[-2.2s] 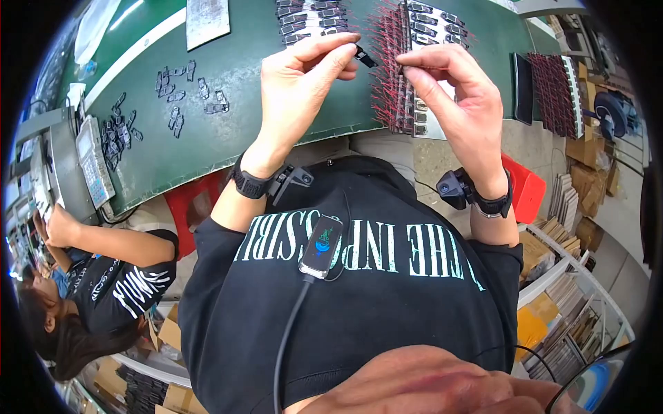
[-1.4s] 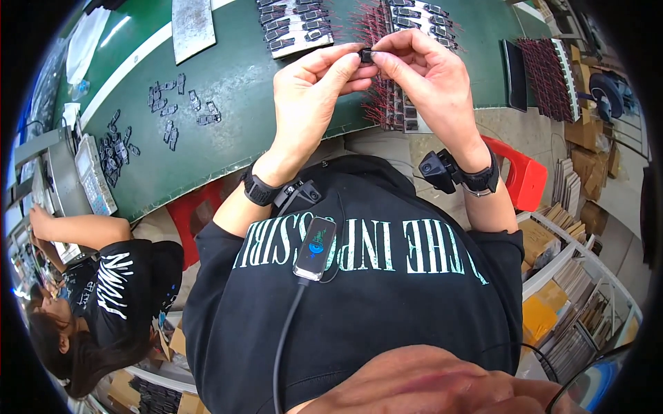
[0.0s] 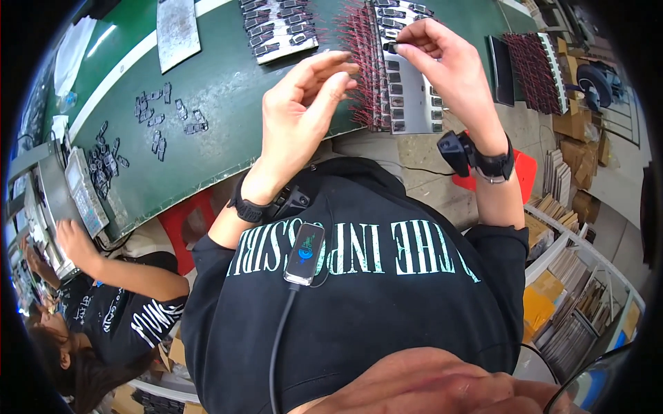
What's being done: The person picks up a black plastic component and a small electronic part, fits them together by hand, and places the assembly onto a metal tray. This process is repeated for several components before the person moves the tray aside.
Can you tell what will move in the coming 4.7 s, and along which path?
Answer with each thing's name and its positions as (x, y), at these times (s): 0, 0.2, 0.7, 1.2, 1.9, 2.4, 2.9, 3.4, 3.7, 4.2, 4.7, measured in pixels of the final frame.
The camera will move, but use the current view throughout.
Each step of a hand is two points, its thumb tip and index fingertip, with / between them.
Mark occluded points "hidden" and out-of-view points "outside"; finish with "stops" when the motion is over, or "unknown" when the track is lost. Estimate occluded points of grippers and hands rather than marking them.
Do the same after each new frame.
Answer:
black plastic component: hidden hidden hidden hidden (361, 89) (417, 105) (359, 83) (347, 78) (342, 78) (354, 81) (378, 90)
small wired electronic part: (393, 65) (393, 65) (393, 65) (418, 78) (452, 105) (420, 105) (368, 80) (350, 78) (344, 78) (356, 81) (379, 90)
left hand: (343, 75)/(350, 60) (341, 82)/(351, 70) (318, 95)/(327, 81) (214, 126)/(211, 116) (356, 102)/(360, 89) (402, 102)/(421, 85) (354, 93)/(356, 68) (345, 90)/(346, 67) (342, 88)/(343, 67) (348, 87)/(347, 74) (368, 100)/(368, 86)
right hand: (398, 48)/(396, 37) (404, 48)/(402, 39) (406, 49)/(403, 36) (427, 76)/(425, 63) (461, 110)/(455, 92) (429, 108)/(422, 98) (382, 84)/(378, 73) (363, 79)/(355, 69) (358, 75)/(353, 68) (363, 86)/(356, 62) (392, 97)/(393, 87)

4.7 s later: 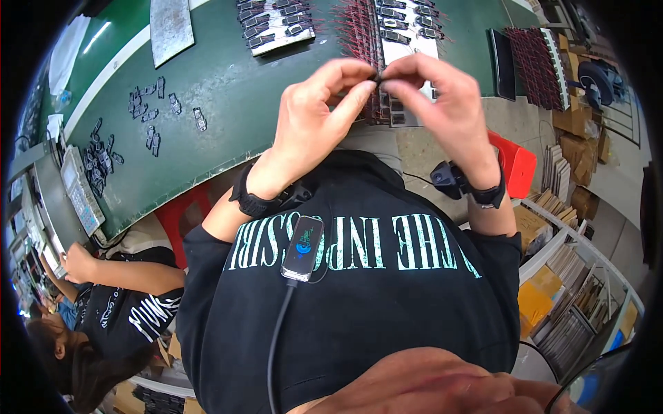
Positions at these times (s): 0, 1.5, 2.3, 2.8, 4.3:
black plastic component: (200, 119) (233, 117) outside (326, 12) (353, 40)
small wired electronic part: hidden (438, 83) (337, 1) (339, 18) (357, 41)
left hand: (366, 88)/(366, 74) (233, 118)/(226, 115) (326, 11)/outside (326, 26)/(330, 9) (344, 42)/(359, 37)
right hand: (392, 85)/(393, 74) (442, 91)/(439, 77) outside (353, 15)/(345, 9) (372, 41)/(363, 34)

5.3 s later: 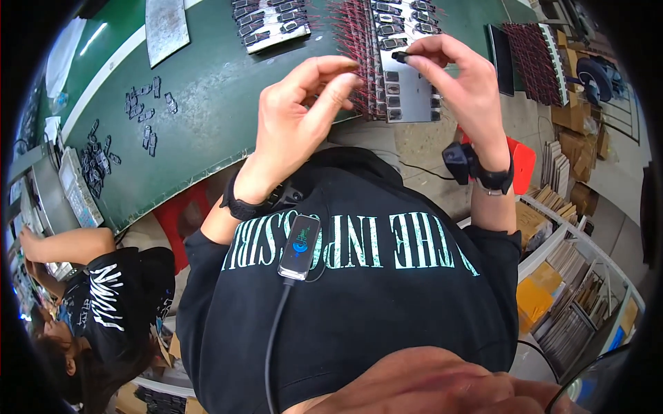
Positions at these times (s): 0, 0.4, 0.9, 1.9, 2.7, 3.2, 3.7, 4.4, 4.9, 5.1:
black plastic component: (402, 57) (391, 62) (366, 52) (310, 35) stops
black plastic component: (171, 102) (171, 102) (158, 99) (142, 95) (227, 55) (235, 63) (247, 67) (256, 78) (294, 59) (350, 14)
small wired electronic part: (392, 77) (392, 77) (366, 67) (311, 53) (252, 53) (253, 61) (260, 65) (266, 76) (301, 60) (354, 15)
left hand: (350, 82)/(354, 73) (350, 91)/(355, 82) (309, 97)/(315, 87) (145, 104)/(140, 101) (236, 67)/(244, 42) (249, 72)/(257, 45) (255, 80)/(263, 44) (259, 86)/(266, 35) (263, 63)/(269, 29) (171, 133)/(185, 140)
right hand: (410, 69)/(409, 60) (406, 63)/(403, 53) (407, 82)/(403, 70) (324, 52)/(318, 41) (260, 56)/(256, 46) (262, 58)/(259, 54) (268, 62)/(265, 54) (273, 76)/(265, 63) (315, 61)/(309, 43) (363, 17)/(361, 9)

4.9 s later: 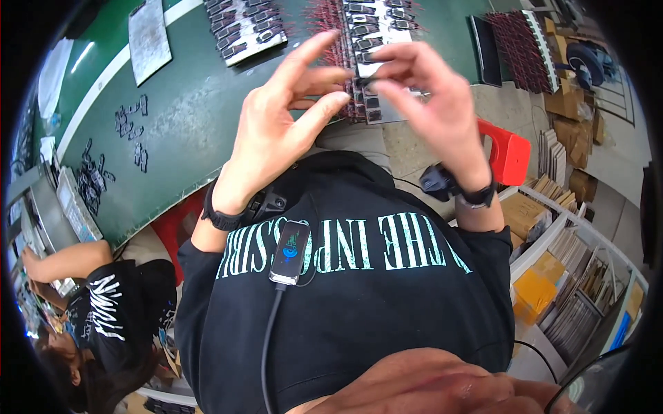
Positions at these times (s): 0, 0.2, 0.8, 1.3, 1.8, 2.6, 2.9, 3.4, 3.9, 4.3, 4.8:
black plastic component: (366, 82) (401, 37) (421, 52) stops
small wired electronic part: (368, 82) (403, 38) hidden hidden hidden hidden hidden hidden hidden hidden hidden
black plastic component: hidden hidden hidden hidden hidden (253, 48) (343, 48) (360, 66) (369, 69) (418, 69) hidden
small wired electronic part: hidden (411, 74) (411, 74) (412, 74) (413, 74) (359, 71) (349, 47) (367, 67) (376, 70) (425, 69) hidden
left hand: (334, 81)/(342, 45) (249, 150)/(260, 158) outside outside (112, 116)/(117, 118) (240, 48)/(241, 29) (329, 51)/(336, 36) (348, 66)/(354, 53) (359, 75)/(363, 62) (352, 80)/(348, 54) (323, 97)/(327, 82)
right hand: (381, 85)/(377, 66) (412, 41)/(409, 32) (420, 41)/(418, 30) (409, 80)/(409, 69) (421, 77)/(422, 67) (379, 73)/(367, 55) (364, 57)/(354, 42) (379, 64)/(375, 52) (377, 75)/(374, 54) (428, 74)/(425, 63) (439, 63)/(434, 53)

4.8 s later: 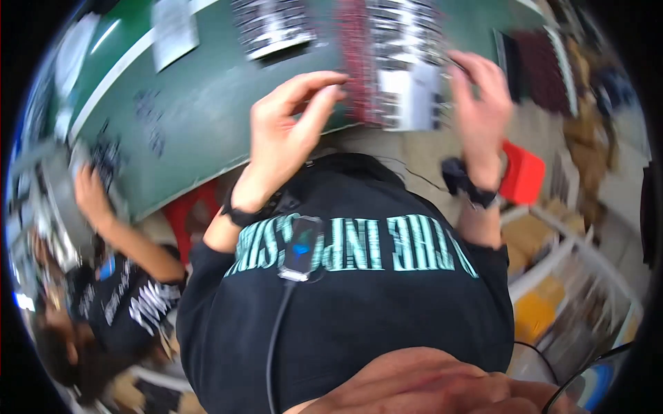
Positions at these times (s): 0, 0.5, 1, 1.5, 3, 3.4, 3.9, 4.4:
black plastic component: hidden (165, 104) (195, 68) (382, 68) (396, 93) (446, 92) hidden hidden
small wired electronic part: (439, 99) (436, 97) (459, 93) (389, 72) (398, 94) (448, 93) hidden hidden
left hand: (334, 92)/(341, 77) (163, 110)/(161, 104) (193, 78)/(189, 59) (371, 71)/(383, 54) (390, 106)/(390, 88) (376, 101)/(379, 77) (283, 81)/(282, 72) (163, 87)/(159, 77)
right hand: (457, 69)/(454, 58) (444, 99)/(444, 91) (466, 98)/(465, 86) (404, 81)/(400, 67) (403, 104)/(404, 79) (455, 97)/(454, 86) (460, 123)/(455, 110) (450, 119)/(449, 109)

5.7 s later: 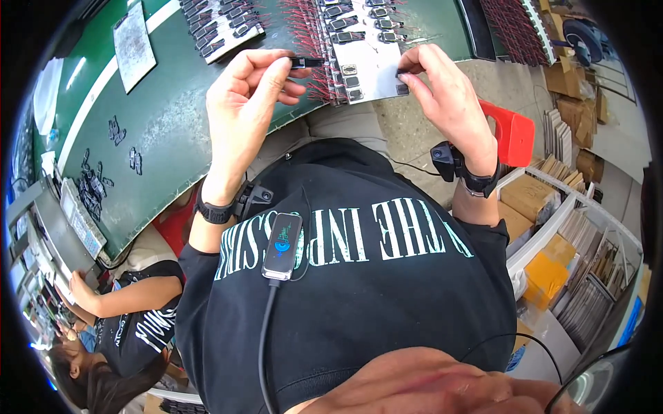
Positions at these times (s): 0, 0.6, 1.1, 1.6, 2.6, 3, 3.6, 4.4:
black plastic component: (305, 63) (330, 57) (334, 65) (348, 66) hidden hidden hidden hidden
small wired electronic part: (401, 76) (336, 56) (337, 65) (351, 66) hidden hidden hidden hidden
black plastic component: hidden hidden hidden hidden hidden (116, 118) (207, 88) (337, 66)
small wired electronic part: (402, 90) hidden hidden hidden hidden (385, 79) (373, 81) (347, 66)
left hand: (281, 64)/(287, 57) (315, 57)/(324, 48) (321, 62)/(332, 54) (341, 75)/(343, 61) (160, 92)/(157, 87) (118, 123)/(113, 121) (198, 96)/(198, 84) (329, 79)/(331, 54)
right hand: (408, 77)/(407, 62) (353, 60)/(343, 49) (354, 64)/(347, 56) (356, 74)/(351, 51) (410, 88)/(399, 73) (396, 81)/(392, 72) (386, 85)/(377, 71) (359, 66)/(354, 56)

